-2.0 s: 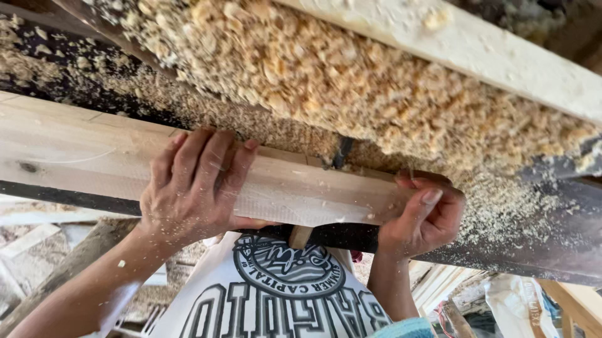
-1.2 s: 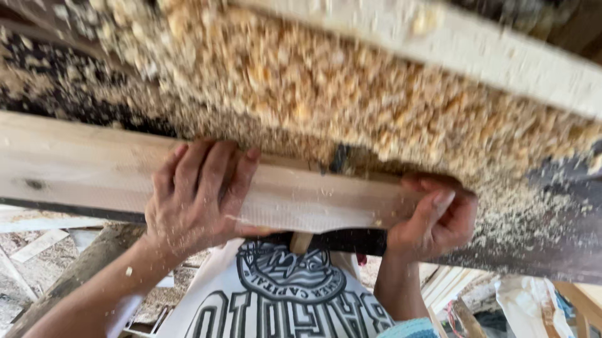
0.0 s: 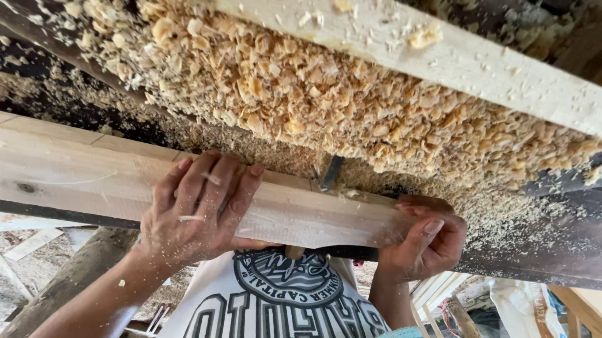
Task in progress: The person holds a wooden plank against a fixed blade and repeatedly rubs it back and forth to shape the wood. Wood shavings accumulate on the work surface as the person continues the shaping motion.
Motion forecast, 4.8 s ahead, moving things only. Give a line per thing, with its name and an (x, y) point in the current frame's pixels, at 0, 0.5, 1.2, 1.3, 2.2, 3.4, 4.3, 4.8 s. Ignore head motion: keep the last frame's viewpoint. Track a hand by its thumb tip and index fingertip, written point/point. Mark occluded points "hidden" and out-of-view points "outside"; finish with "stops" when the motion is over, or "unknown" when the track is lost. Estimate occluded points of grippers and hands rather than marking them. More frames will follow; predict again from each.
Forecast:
long pale wooden plank: (235, 200) (230, 203) (225, 203) (224, 204) (228, 204) (228, 196) (205, 189) (193, 194)
left hand: (277, 244)/(252, 164) (278, 246)/(246, 165) (284, 250)/(261, 168) (285, 251)/(260, 170) (286, 242)/(257, 168) (281, 249)/(261, 160) (249, 237)/(221, 149) (248, 251)/(217, 152)
right hand: (437, 218)/(425, 214) (444, 216)/(431, 208) (394, 213)/(399, 210) (393, 210)/(398, 208) (400, 200)/(410, 197) (401, 205)/(405, 206) (377, 191)/(385, 195) (367, 205)/(372, 211)

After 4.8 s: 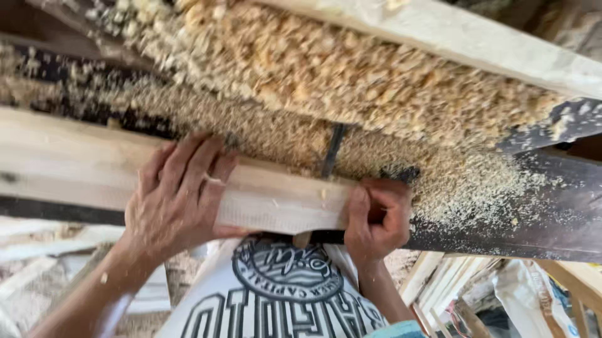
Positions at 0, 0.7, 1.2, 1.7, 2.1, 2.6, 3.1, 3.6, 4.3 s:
long pale wooden plank: (211, 186) (210, 193) (223, 189) (233, 175) (207, 175) (255, 214) (254, 205) (259, 202) (251, 197)
left hand: (260, 239)/(231, 148) (259, 241)/(227, 158) (277, 231)/(246, 150) (282, 221)/(252, 140) (253, 217)/(218, 136) (254, 245)/(221, 165) (265, 242)/(236, 163) (265, 233)/(239, 161) (260, 241)/(233, 159)
right hand: (362, 189)/(367, 195) (359, 192)/(364, 196) (383, 188)/(386, 192) (391, 172)/(397, 172) (361, 175)/(368, 177) (356, 248)/(403, 221) (328, 255)/(385, 199) (332, 250)/(385, 198) (335, 250)/(388, 197)

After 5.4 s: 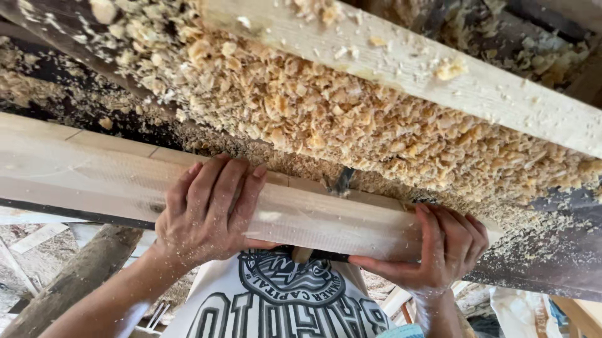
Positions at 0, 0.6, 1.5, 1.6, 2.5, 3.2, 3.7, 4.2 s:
left hand: (282, 242)/(257, 167) (280, 260)/(253, 179) (287, 236)/(262, 163) (289, 238)/(260, 163) (254, 235)/(227, 154) (255, 248)/(222, 165) (257, 246)/(235, 169) (261, 233)/(235, 157)
right hand: (352, 257)/(413, 212) (349, 269)/(410, 233) (354, 256)/(419, 210) (349, 260)/(414, 206) (335, 246)/(393, 199) (339, 257)/(397, 212) (336, 256)/(393, 212) (345, 249)/(400, 202)

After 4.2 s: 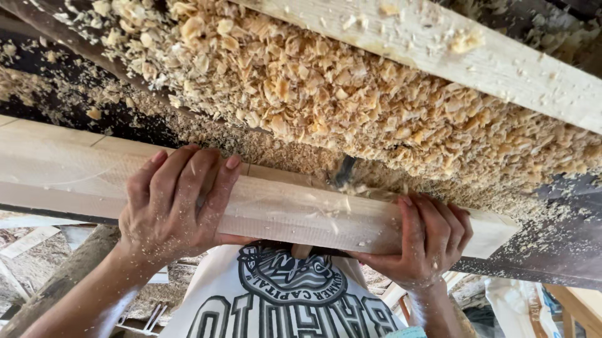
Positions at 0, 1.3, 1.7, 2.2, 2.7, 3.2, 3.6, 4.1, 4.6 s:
long pale wooden plank: (273, 206) (273, 212) (279, 211) (269, 215) (277, 209) (286, 206) (278, 216) (280, 212) (285, 210)
left hand: (261, 235)/(232, 156) (261, 246)/(239, 169) (274, 240)/(234, 168) (262, 252)/(239, 172) (266, 242)/(244, 168) (279, 237)/(240, 162) (271, 252)/(250, 177) (273, 246)/(248, 173) (277, 244)/(253, 170)
right hand: (346, 249)/(403, 201) (351, 252)/(407, 209) (359, 245)/(413, 194) (348, 245)/(408, 201) (353, 246)/(412, 205) (373, 242)/(427, 187) (348, 257)/(410, 213) (360, 248)/(414, 205) (364, 246)/(421, 197)

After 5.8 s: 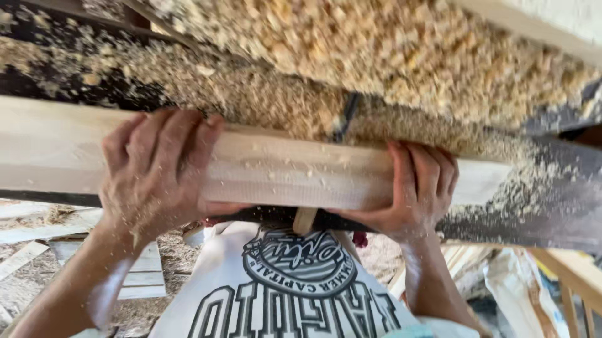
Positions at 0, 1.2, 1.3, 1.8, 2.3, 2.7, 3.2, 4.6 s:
long pale wooden plank: (262, 167) (269, 163) (265, 166) (267, 157) (253, 161) (274, 175) (270, 186) (279, 174)
left hand: (247, 202)/(205, 119) (248, 191)/(221, 102) (241, 155)/(229, 99) (259, 192)/(227, 103) (236, 201)/(197, 105) (269, 216)/(240, 124) (222, 201)/(189, 118) (255, 211)/(212, 126)
right hand: (326, 210)/(389, 151) (335, 223)/(395, 167) (337, 222)/(400, 163) (339, 201)/(403, 147) (315, 218)/(380, 147) outside/(332, 337) (319, 263)/(383, 200) (323, 223)/(387, 163)

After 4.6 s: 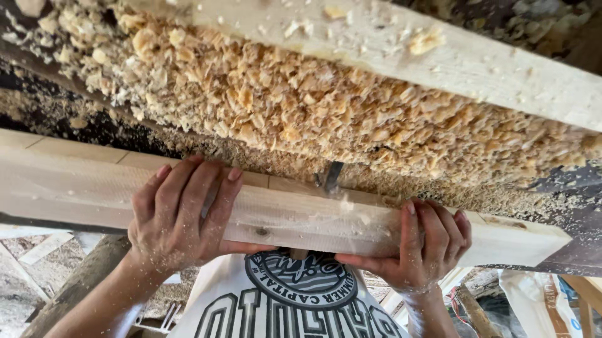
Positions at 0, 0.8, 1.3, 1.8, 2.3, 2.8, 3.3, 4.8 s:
long pale wooden plank: (296, 212) (289, 224) (298, 216) (303, 209) (312, 207) (305, 219) (303, 218) (308, 217)
left hand: (271, 248)/(235, 168) (270, 265)/(230, 178) (277, 253)/(241, 176) (281, 242)/(241, 163) (292, 246)/(233, 174) (248, 247)/(205, 172) (246, 246)/(206, 171) (256, 252)/(219, 174)
right hand: (337, 258)/(405, 206) (338, 263)/(400, 214) (343, 258)/(409, 210) (348, 251)/(415, 198) (367, 239)/(424, 174) (354, 258)/(416, 214) (358, 259)/(419, 208) (363, 257)/(427, 210)

